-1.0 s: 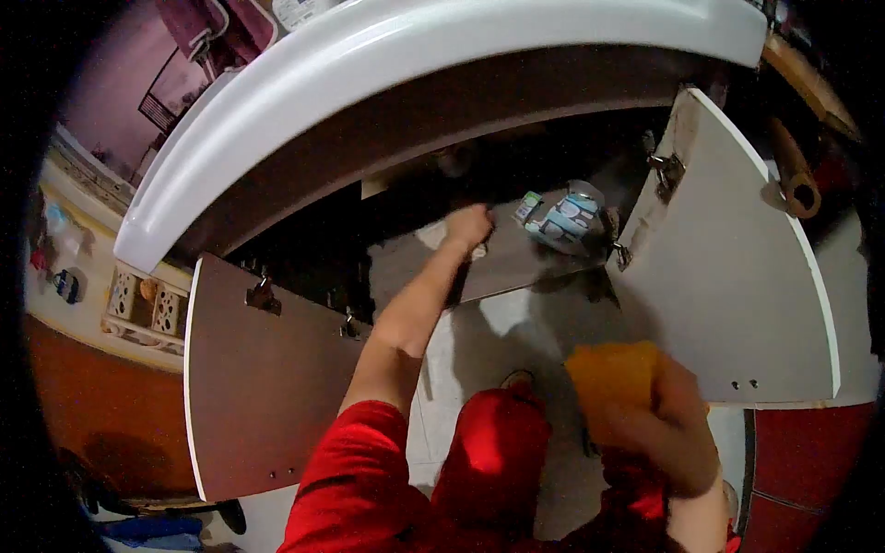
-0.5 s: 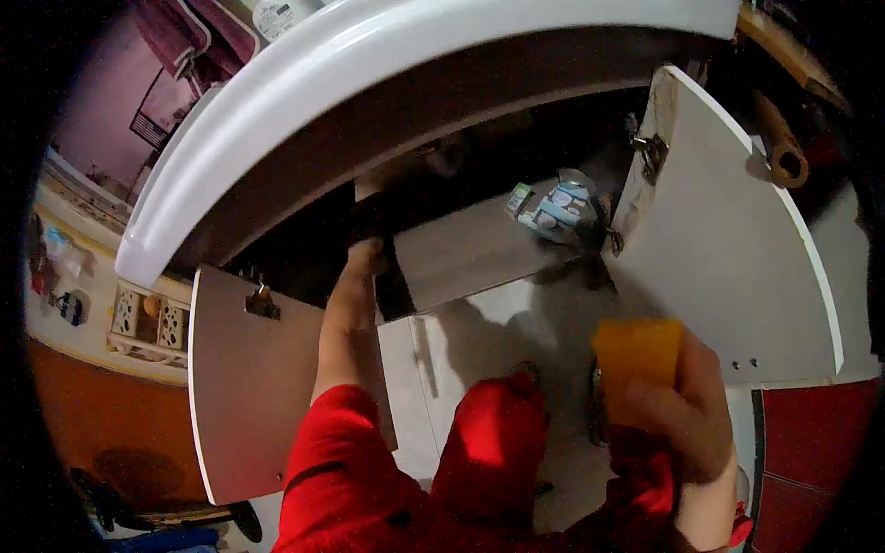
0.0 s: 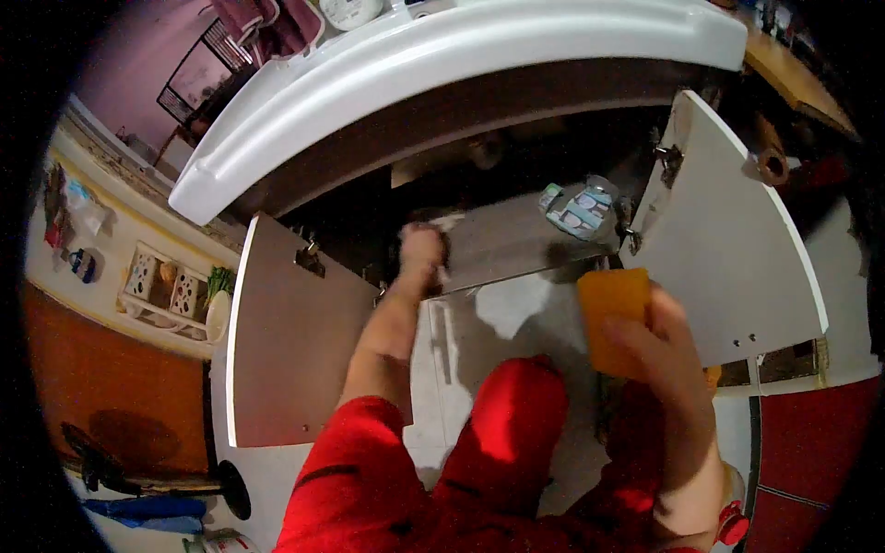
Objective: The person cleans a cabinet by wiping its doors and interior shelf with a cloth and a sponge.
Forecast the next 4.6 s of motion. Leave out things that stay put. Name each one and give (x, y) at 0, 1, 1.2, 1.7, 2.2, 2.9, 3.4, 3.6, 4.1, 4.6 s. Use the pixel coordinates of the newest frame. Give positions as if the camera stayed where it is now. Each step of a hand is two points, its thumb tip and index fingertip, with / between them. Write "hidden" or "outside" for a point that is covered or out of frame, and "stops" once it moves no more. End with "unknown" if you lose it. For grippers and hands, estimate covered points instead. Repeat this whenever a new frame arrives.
crumpled off-white cloth: (423, 246) (421, 248) (414, 248) (420, 243) (426, 238) (433, 234) (446, 237) (448, 231) (445, 233) (493, 236)
orange rectangular sponge: (615, 319) (616, 322) (625, 323) (627, 326) (650, 320) (656, 323) (655, 318) (668, 330) (685, 338) (623, 278)
left hand: (438, 245)/(433, 240) (426, 251)/(424, 249) (435, 240)/(432, 239) (442, 228)/(441, 223) (451, 229)/(446, 227) (458, 222)/(453, 220) (466, 222)/(463, 221) (475, 216)/(469, 214) (471, 217)/(464, 208) (510, 252)/(513, 228)
right hand: (613, 324)/(605, 297) (614, 315)/(605, 288) (623, 319)/(614, 287) (627, 327)/(618, 294) (649, 324)/(637, 290) (655, 324)/(643, 290) (656, 319)/(643, 291) (672, 335)/(661, 299) (689, 341)/(677, 303) (617, 274)/(611, 253)

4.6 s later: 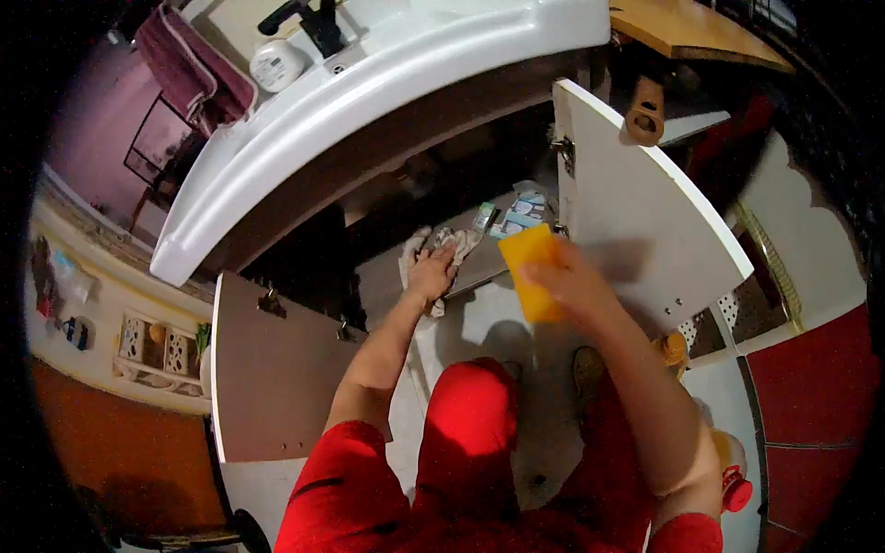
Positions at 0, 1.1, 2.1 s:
crumpled off-white cloth: (437, 257) (414, 267) (434, 257)
orange rectangular sponge: (534, 272) (526, 218) (532, 210)
left hand: (454, 269)/(454, 246) (433, 278)/(424, 257) (447, 266)/(448, 247)
right hand: (522, 270)/(521, 253) (525, 214)/(540, 206) (506, 238)/(510, 217)

